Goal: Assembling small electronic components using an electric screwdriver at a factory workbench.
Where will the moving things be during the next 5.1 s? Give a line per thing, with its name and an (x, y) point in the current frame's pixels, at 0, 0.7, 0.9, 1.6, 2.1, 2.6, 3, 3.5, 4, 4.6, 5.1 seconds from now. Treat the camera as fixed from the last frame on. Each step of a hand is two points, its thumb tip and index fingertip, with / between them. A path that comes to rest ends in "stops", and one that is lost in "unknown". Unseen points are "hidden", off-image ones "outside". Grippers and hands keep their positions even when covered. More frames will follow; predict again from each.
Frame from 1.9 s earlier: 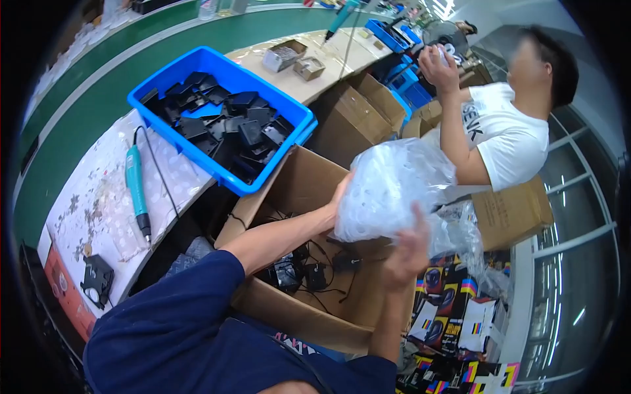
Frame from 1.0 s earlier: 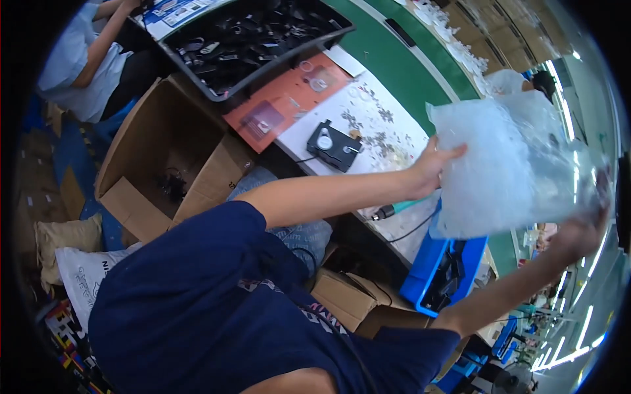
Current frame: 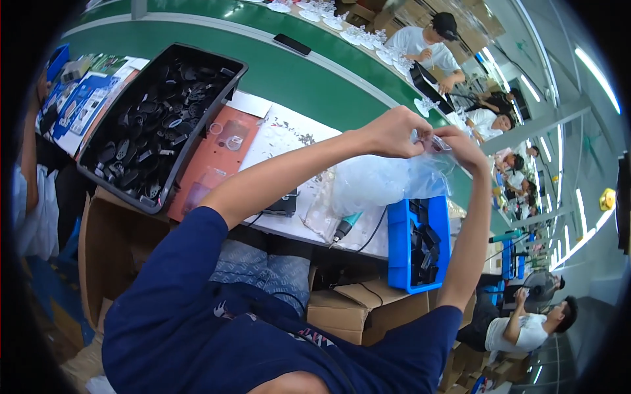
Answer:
clear plastic bag of white rings: (389, 179) (382, 180) (386, 179) (374, 175) (375, 181) (381, 182) (381, 186) (396, 180) (388, 174) stops
handful of white plastic rings: hidden hidden hidden hidden hidden (417, 164) (425, 152) (392, 90) (239, 124) (238, 132) (246, 130)
left hand: (421, 146)/(424, 144) (397, 134)/(387, 144) (396, 134)/(386, 144) (398, 146)/(384, 135) (418, 180)/(445, 170) (391, 148)/(400, 147) (386, 152)/(389, 154) (383, 164)/(395, 152) (249, 172)/(246, 148) (241, 166)/(230, 133) (248, 149)/(241, 122)

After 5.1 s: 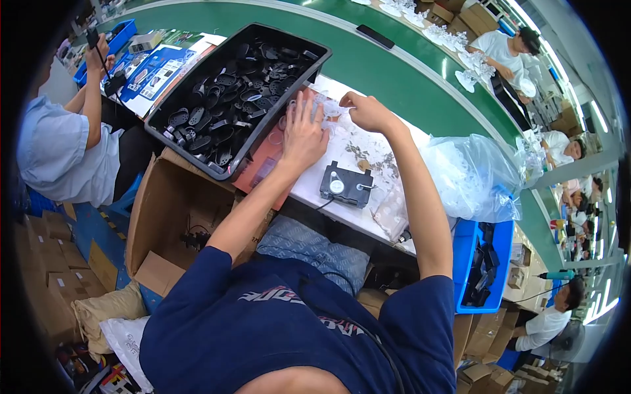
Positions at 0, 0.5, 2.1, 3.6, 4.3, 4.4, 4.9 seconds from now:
clear plastic bag of white rings: (471, 179) (471, 179) (207, 95) (244, 89) stops
teal electric screwdriver: (405, 235) (405, 235) (405, 235) (405, 235) (405, 235) (405, 235) (436, 215)
left hand: (326, 130)/(320, 102) (336, 116)/(333, 102) (196, 50)/(201, 37) (300, 156)/(304, 149) (319, 118)/(320, 113) (316, 117)/(318, 111) (277, 168)/(283, 159)
right hand: (352, 108)/(343, 104) (492, 189)/(486, 173) (354, 275)/(354, 269) (335, 248)/(337, 246) (364, 232)/(358, 239) (388, 236)/(379, 241) (421, 207)/(449, 208)

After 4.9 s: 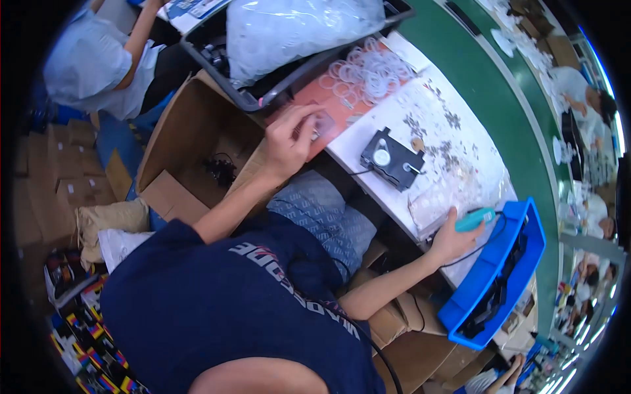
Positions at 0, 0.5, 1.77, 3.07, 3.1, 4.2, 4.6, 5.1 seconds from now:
teal electric screwdriver: (467, 223) (464, 230) (491, 228) (483, 232) (481, 233) (481, 222) (481, 228) (511, 210)
left hand: (313, 116)/(322, 108) (408, 211)/(429, 214) (390, 69)/(412, 65) (429, 13)/(430, 3) (432, 29)/(435, 18) (373, 164)/(378, 142) (374, 165)/(380, 142) (383, 169)/(382, 146)
right hand: (455, 208)/(482, 221) (466, 224)/(490, 227) (493, 213)/(518, 216) (482, 213)/(507, 207) (483, 213)/(508, 206) (470, 204)/(497, 195) (476, 219)/(489, 203) (543, 217)/(540, 192)

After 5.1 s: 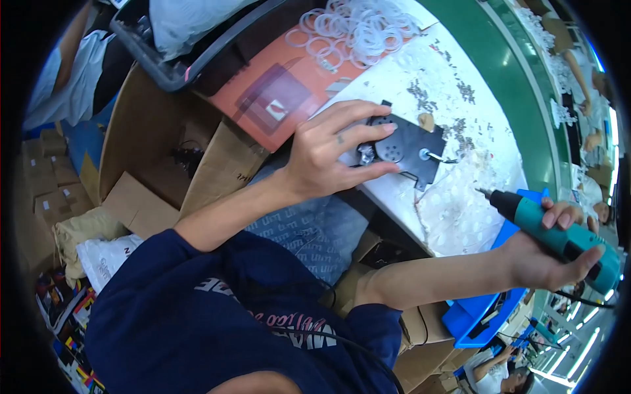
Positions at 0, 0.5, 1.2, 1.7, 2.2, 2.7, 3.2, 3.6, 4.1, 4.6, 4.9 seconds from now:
teal electric screwdriver: (557, 234) (533, 170) (552, 256) (550, 274) (548, 275) (550, 275) (536, 131) (520, 98) (518, 89) (528, 61) (541, 83)
small metal screw: hidden hidden (472, 189) (462, 201) (455, 200) (451, 199) (443, 172) (428, 134) hidden hidden hidden
left hand: (390, 162)/(390, 129) (388, 173)/(389, 126) (451, 195)/(474, 177) (446, 203)/(462, 191) (439, 205)/(455, 192) (436, 203)/(454, 192) (381, 169)/(392, 123) (386, 166)/(398, 134) (382, 161)/(393, 131) (385, 161)/(394, 133) (387, 164)/(398, 135)
right hand: (593, 253)/(586, 213) (562, 162)/(546, 151) unknown

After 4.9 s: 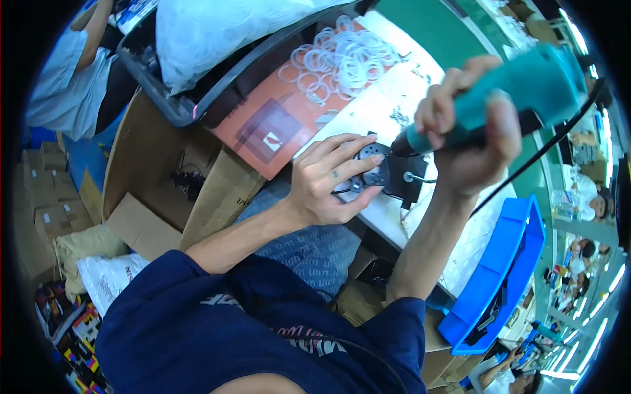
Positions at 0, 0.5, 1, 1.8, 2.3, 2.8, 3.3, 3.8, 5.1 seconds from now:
teal electric screwdriver: (493, 103) (528, 281) (524, 289) (519, 284) (497, 226) (419, 158) (411, 147) (486, 208) (382, 389)
small metal screw: hidden hidden (469, 152) (429, 200) hidden hidden hidden hidden hidden
left hand: (370, 185)/(378, 159) (429, 156)/(436, 152) (455, 158)/(458, 149) (415, 197)/(444, 151) (359, 188)/(391, 144) (364, 187)/(390, 159) (362, 182)/(386, 156) (366, 187)/(391, 156) (511, 225)/(524, 220)
right hand: (509, 107)/(464, 78) (545, 345)/(561, 283) (540, 352)/(555, 295) (536, 382)/(563, 308) (583, 317)/(561, 210) (461, 138)/(434, 107) (399, 107)/(411, 103) (528, 261)/(493, 166) outside

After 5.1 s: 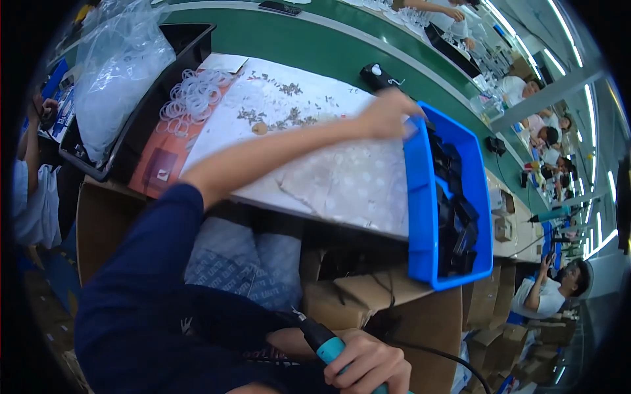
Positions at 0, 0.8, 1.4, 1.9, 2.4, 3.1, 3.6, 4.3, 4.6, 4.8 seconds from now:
teal electric screwdriver: (337, 355) (333, 306) (332, 288) (367, 292) (364, 292) (362, 282) (453, 167) (381, 72) (384, 86) (380, 89)
black housing with crank and wire: (378, 78) (312, 145) (304, 167) stops
black oval perforated cover: hidden hidden hidden (235, 24) (287, 159) stops
left hand: (413, 140)/(424, 127) (295, 160)/(306, 124) (232, 29)/(225, 24) (226, 49)/(233, 41) (288, 176)/(288, 153) (287, 177)/(290, 151) (279, 118)/(280, 105) (303, 116)/(304, 110) (306, 115)/(311, 100) (307, 118)/(315, 92)
right hand: outside/(383, 391) (391, 343)/(386, 339) (366, 321)/(363, 314) (377, 337)/(362, 300) (367, 339)/(352, 294) (364, 331)/(352, 284) (520, 249)/(510, 147) (433, 72)/(383, 47) (439, 84)/(402, 64) (440, 84)/(403, 67)

